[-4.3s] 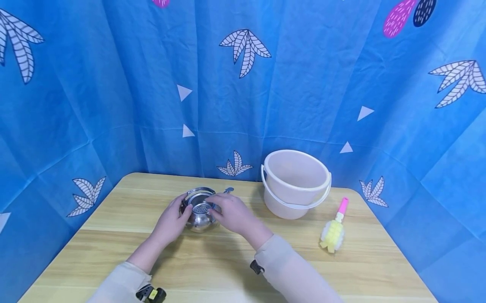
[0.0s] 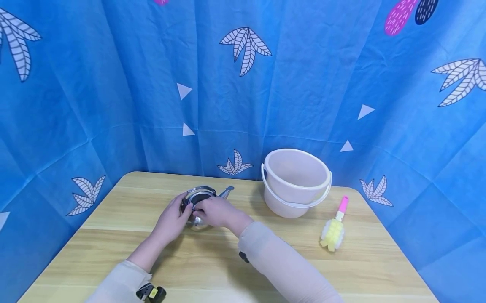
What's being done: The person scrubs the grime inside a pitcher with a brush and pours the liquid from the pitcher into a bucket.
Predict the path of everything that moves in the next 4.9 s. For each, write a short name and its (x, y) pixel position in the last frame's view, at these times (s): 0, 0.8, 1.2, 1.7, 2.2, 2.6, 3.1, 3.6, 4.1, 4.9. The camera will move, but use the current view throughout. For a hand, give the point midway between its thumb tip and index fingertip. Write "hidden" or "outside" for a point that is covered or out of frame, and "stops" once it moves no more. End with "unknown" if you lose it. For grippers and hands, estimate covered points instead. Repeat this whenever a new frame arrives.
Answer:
right hand: (191, 217) (191, 215) (191, 214) (192, 213) (193, 212) (193, 212) (195, 210) stops

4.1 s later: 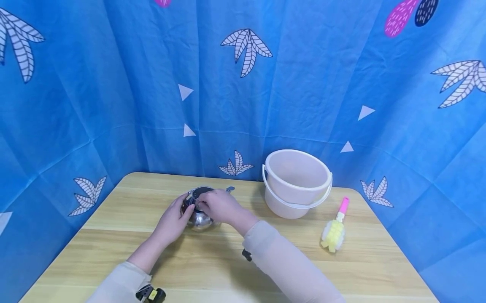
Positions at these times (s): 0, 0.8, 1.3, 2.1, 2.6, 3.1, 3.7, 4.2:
perforated metal tea strainer: (204, 199) (206, 199) (208, 199) (216, 203) (220, 206) (225, 211) (233, 218) (237, 221)
right hand: (194, 206) (196, 208) (201, 208) (209, 214) (215, 221) (220, 226) (230, 233) (235, 237)

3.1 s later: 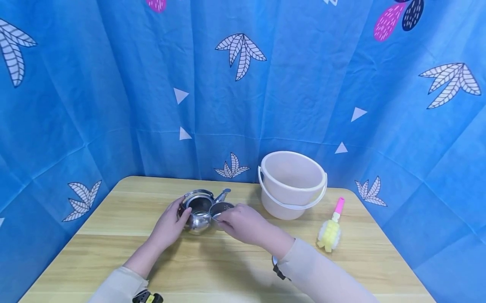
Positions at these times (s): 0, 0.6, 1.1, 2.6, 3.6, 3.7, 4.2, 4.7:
perforated metal tea strainer: (222, 213) (229, 219) (233, 223) (237, 233) (242, 240) (242, 241) (244, 244) (245, 247)
right hand: (217, 228) (227, 235) (231, 238) (235, 249) (240, 257) (241, 258) (242, 262) (244, 264)

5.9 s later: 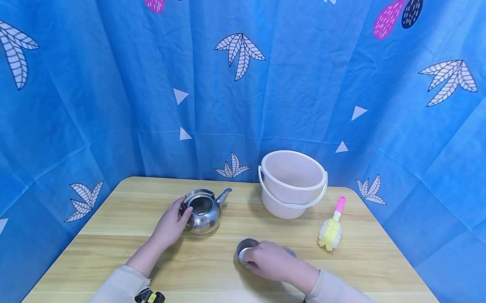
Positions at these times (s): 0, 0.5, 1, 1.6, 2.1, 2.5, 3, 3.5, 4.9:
right hand: (246, 269) (247, 272) (248, 274) (249, 274) (248, 273) (249, 268) (253, 257) (262, 246) (290, 227)

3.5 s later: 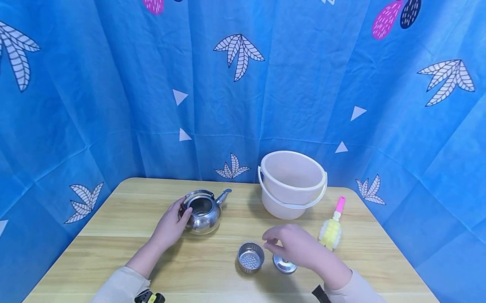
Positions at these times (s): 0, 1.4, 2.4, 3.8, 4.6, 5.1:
right hand: (261, 246) (289, 227) (307, 218) (322, 213) (327, 211) (330, 211)

